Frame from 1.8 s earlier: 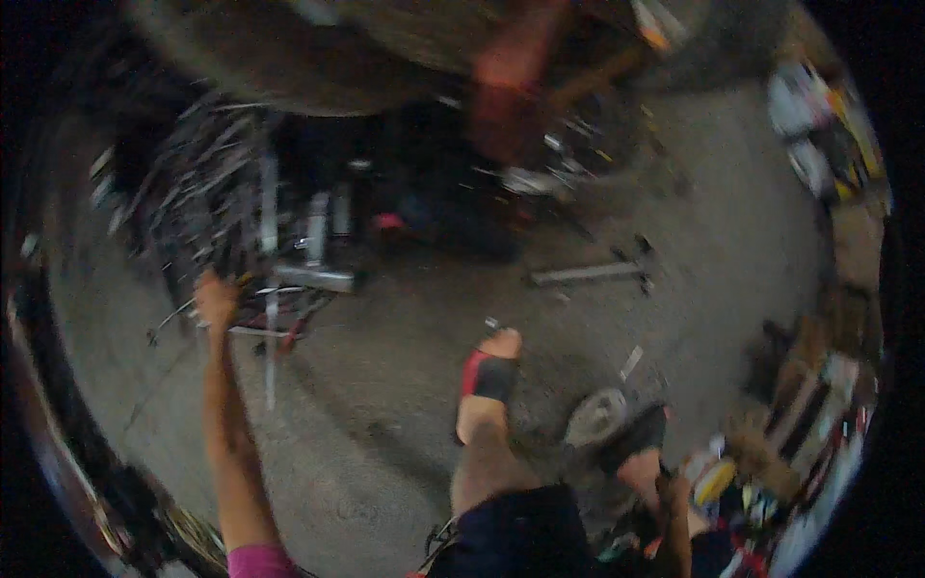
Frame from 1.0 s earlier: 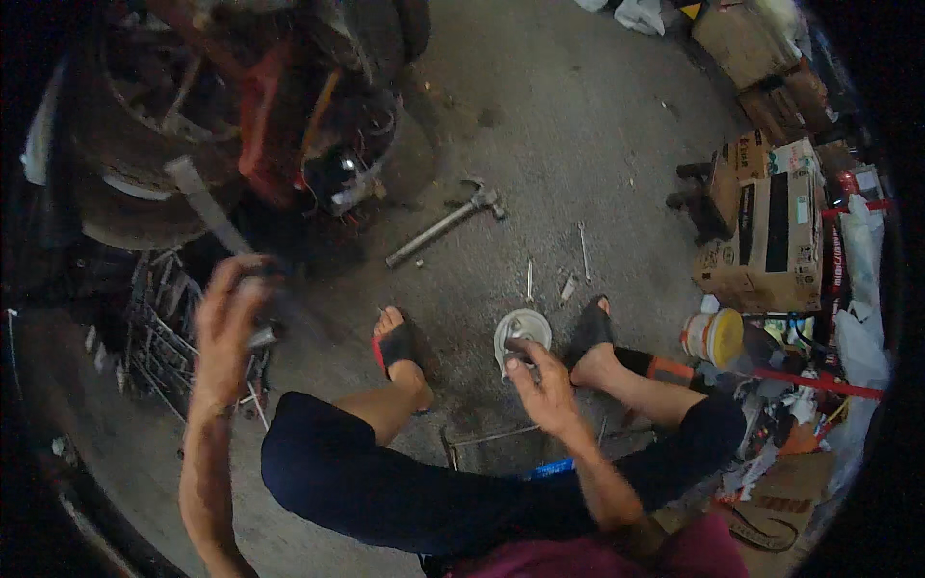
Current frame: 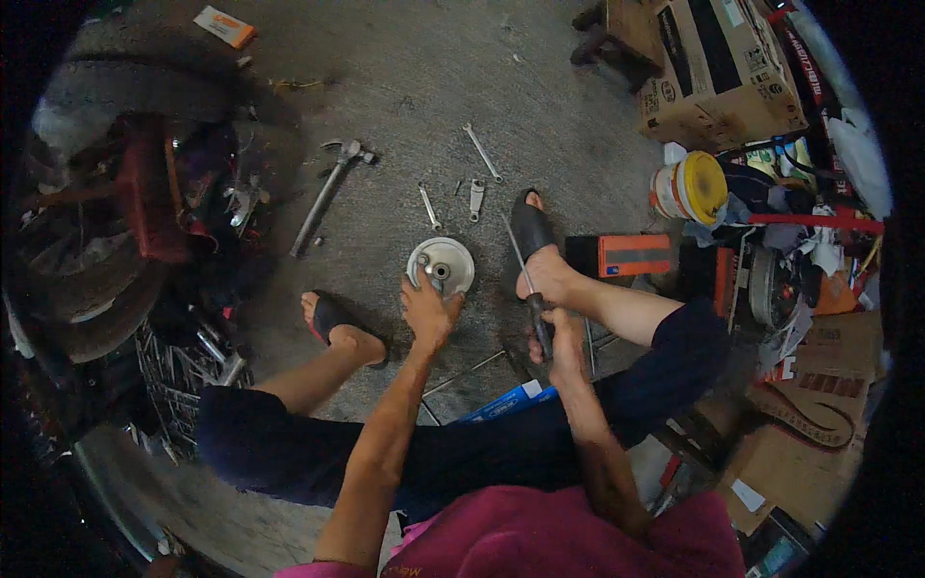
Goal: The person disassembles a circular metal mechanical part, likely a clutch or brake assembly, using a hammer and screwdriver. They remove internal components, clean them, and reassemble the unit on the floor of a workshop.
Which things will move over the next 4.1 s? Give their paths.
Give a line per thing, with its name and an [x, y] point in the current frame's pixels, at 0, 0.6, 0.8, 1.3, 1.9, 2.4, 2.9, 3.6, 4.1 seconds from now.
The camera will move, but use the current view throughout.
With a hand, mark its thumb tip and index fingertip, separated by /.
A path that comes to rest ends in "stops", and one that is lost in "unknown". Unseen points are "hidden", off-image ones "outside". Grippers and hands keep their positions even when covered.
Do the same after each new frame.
long dark-handled screwdriver: [529, 285] [496, 288] [491, 291] [478, 298] [464, 316] [473, 335] [468, 335] [463, 333] [472, 318]
round metal brake backing plate: [441, 267] [440, 270] [435, 259] [415, 280] [417, 273] [430, 289] [431, 287] [428, 280] [415, 286]
pair of curved brake shoes: hidden hidden hidden [415, 266] [415, 260] [432, 276] [432, 273] [427, 268] [415, 274]
left hand: [459, 299]/[416, 267] [449, 310]/[416, 258] [447, 299]/[404, 252] [416, 305]/[424, 299] [421, 288]/[429, 293] [438, 305]/[441, 309] [437, 301]/[442, 306] [433, 289]/[437, 297] [398, 296]/[402, 295]
right hand: [547, 311]/[535, 320] [520, 315]/[511, 325] [513, 313]/[505, 320] [506, 326]/[507, 316] [486, 343]/[489, 320] [492, 367]/[500, 338] [487, 366]/[496, 339] [474, 367]/[486, 341] [488, 345]/[493, 329]

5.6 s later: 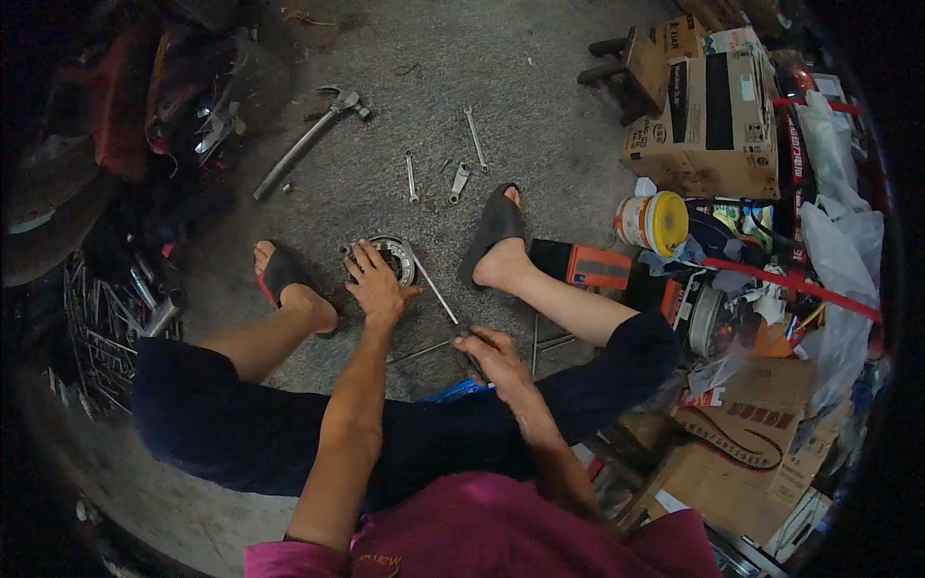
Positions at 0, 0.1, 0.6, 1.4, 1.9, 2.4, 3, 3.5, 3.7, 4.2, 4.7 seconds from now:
long dark-handled screwdriver: [448, 311] [440, 315] [444, 306] [455, 312] [454, 294] [465, 272] [472, 273] [479, 273] [481, 292] [482, 311] [461, 305]
pair of curved brake shoes: [393, 260] [394, 260] [368, 249] [389, 265] [392, 255] [398, 251] [398, 250] [394, 248] [388, 250] stops
left hand: [415, 290]/[362, 240] [413, 289]/[363, 242] [382, 270]/[342, 227] [394, 301]/[366, 242] [405, 288]/[365, 238] [416, 280]/[372, 236] [407, 274]/[367, 236] [415, 268]/[361, 242] [404, 255]/[353, 264] [367, 288]/[340, 269] [389, 287]/[356, 277]
right hand: [461, 338]/[460, 336] [452, 340]/[461, 333] [459, 331]/[461, 324] [467, 326]/[463, 310] [466, 313]/[468, 297] [479, 287]/[482, 276] [425, 295]/[423, 294] [489, 289]/[495, 273] [485, 313]/[498, 299] [478, 319]/[488, 312] [456, 312]/[466, 302]

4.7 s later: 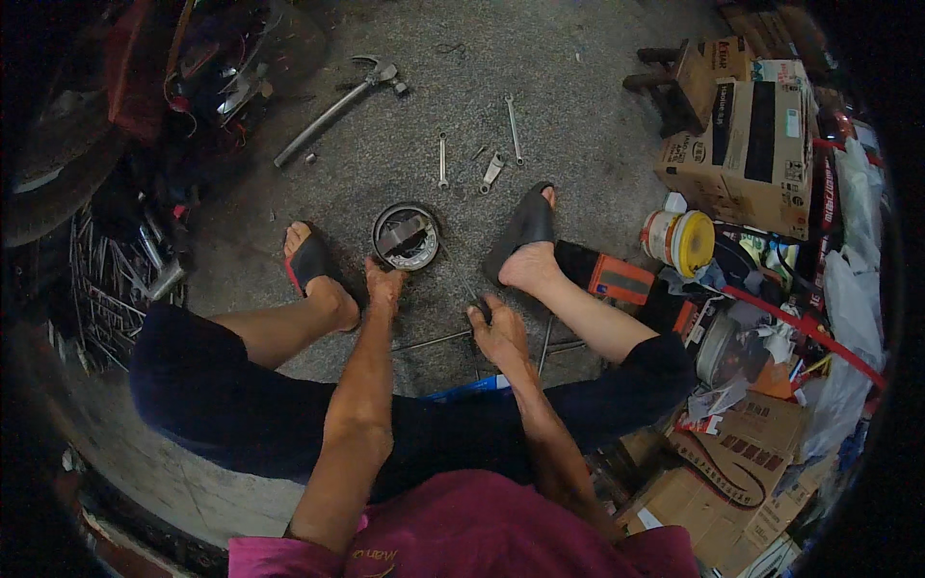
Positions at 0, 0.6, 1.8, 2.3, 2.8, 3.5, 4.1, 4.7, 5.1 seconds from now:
long dark-handled screwdriver: [478, 302] [485, 290] [464, 278] [448, 270] [470, 244] [463, 301] [479, 305] stops
round metal brake backing plate: [406, 237] [412, 226] [415, 240] [418, 248] [413, 252] [409, 269] [432, 242] [451, 253] [454, 258]
pair of curved brake shoes: [408, 237] [416, 214] [421, 227] [427, 236] [424, 242] [415, 253] [452, 240] [479, 252] [504, 254]
left hand: [405, 271]/[372, 256] [412, 247]/[393, 238] [403, 238]/[401, 246] [425, 266]/[416, 259] [411, 273]/[405, 263] [402, 272]/[390, 265] [426, 263]/[426, 244] [437, 271]/[442, 250] [438, 274]/[436, 238]
right hand: [472, 309]/[484, 299] [480, 298]/[492, 285] [488, 322]/[482, 291] [466, 294]/[463, 283] [479, 262]/[483, 241] [479, 323]/[491, 309] [465, 264]/[477, 217] [483, 266]/[496, 242] [495, 259]/[502, 251]

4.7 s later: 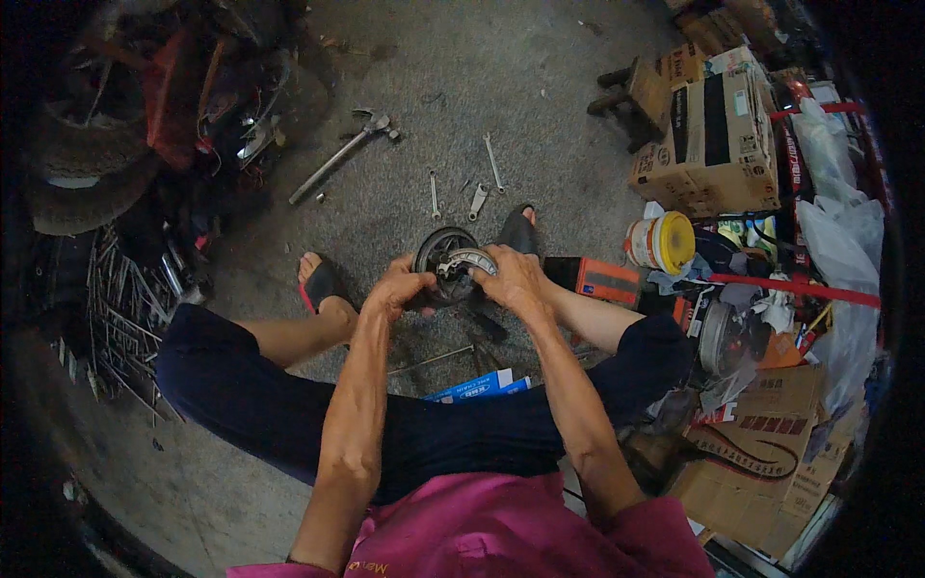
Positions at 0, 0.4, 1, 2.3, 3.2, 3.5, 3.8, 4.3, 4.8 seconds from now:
round metal brake backing plate: [445, 266] [448, 268] [420, 238] [401, 246] [433, 251] [444, 256] [445, 250] [439, 254] [461, 285]
pair of curved brake shoes: [470, 263] [494, 264] [531, 208] [483, 237] stops
short metal brake camshaft: hidden hidden [447, 230] [433, 246] [444, 255] [473, 246] [524, 243] [479, 259] [486, 263]
left hand: [434, 281]/[438, 265] [435, 281]/[431, 254] [407, 257]/[396, 235] [400, 267]/[363, 251] [428, 280]/[410, 260] [431, 276]/[416, 259] [422, 273]/[410, 256] [416, 273]/[409, 260] [429, 286]/[428, 286]
right hand: [474, 273]/[484, 254] [484, 266]/[491, 262] [521, 210]/[524, 222] [481, 224]/[501, 232] [445, 253]/[446, 271] [472, 243]/[469, 267] [520, 236]/[513, 257] [478, 267]/[488, 253] [487, 280]/[493, 265]

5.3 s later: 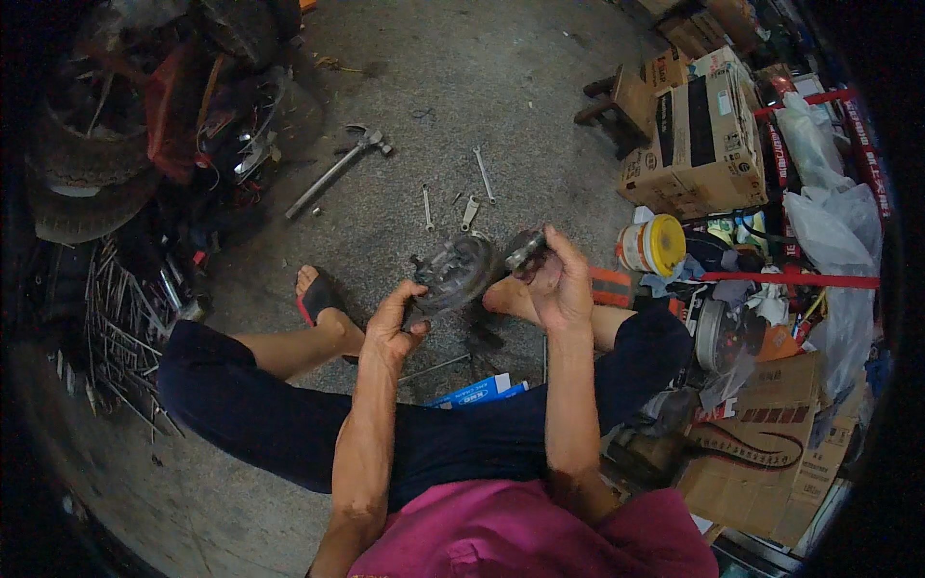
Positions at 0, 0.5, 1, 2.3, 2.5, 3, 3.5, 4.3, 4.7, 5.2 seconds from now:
round metal brake backing plate: [454, 275] [383, 250] [408, 234] [428, 262] [430, 262] [436, 264] [438, 266] [442, 271] [442, 269] [433, 264]
short metal brake camshaft: [525, 251] [508, 276] [535, 259] [516, 249] [513, 254] [501, 257] [490, 264] [486, 268] [505, 259] [500, 260]
left hand: [419, 286]/[417, 289] [396, 275]/[445, 260] [394, 269]/[389, 246] [406, 286]/[403, 252] [407, 286]/[406, 254] [410, 288]/[410, 255] [413, 290]/[414, 255] [417, 289]/[420, 261] [415, 288]/[419, 260] [409, 284]/[410, 257]
right hand: [541, 232]/[531, 233] [523, 263]/[517, 269] [565, 250]/[549, 252] [548, 246]/[539, 240] [540, 250]/[531, 247] [519, 256]/[516, 241] [495, 273]/[493, 253] [495, 275]/[496, 256] [510, 257]/[508, 237] [511, 264]/[511, 252]

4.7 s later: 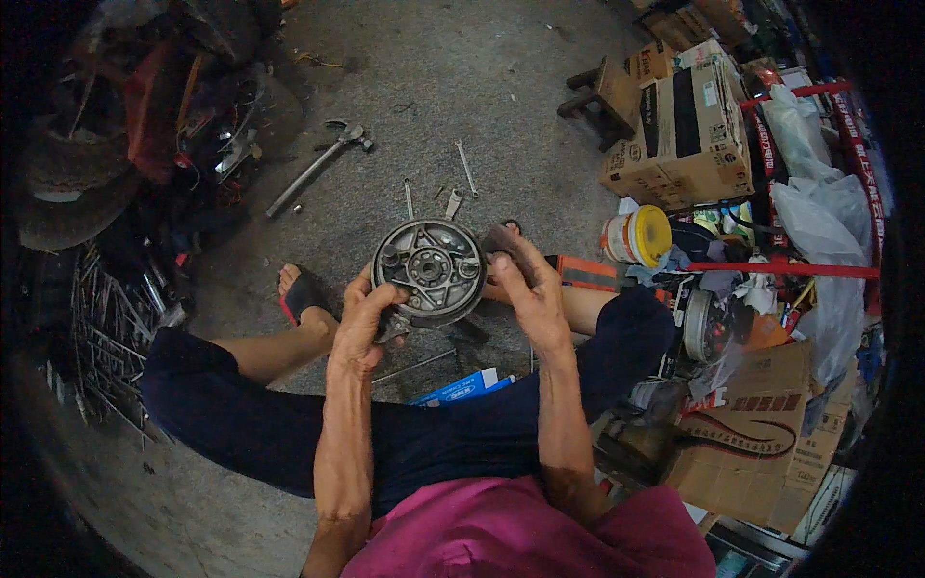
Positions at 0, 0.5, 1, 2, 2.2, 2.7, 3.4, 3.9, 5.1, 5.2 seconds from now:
round metal brake backing plate: [428, 270] [418, 265] [412, 266] [423, 276] [423, 274] [287, 237] [222, 167] [237, 172] [322, 223] [321, 223]
short metal brake camshaft: [493, 259] [487, 259] [505, 266] [469, 274] [471, 274] [691, 323] [689, 334] [533, 312] [406, 246] [406, 246]
left hand: [400, 292]/[404, 261] [395, 287]/[394, 259] [380, 291]/[384, 265] [402, 301]/[397, 265] [400, 300]/[397, 264] [257, 284]/[252, 242] [161, 236]/[175, 188] [190, 218]/[200, 172] [311, 237]/[304, 234] [310, 235]/[302, 234]
right hand: [498, 257]/[495, 236] [499, 264]/[498, 250] [507, 272]/[506, 250] [469, 283]/[474, 266] [473, 288]/[480, 265] [706, 318]/[705, 302] [705, 324]/[699, 315] [531, 314]/[536, 307] [402, 249]/[407, 239] [402, 248]/[410, 236]

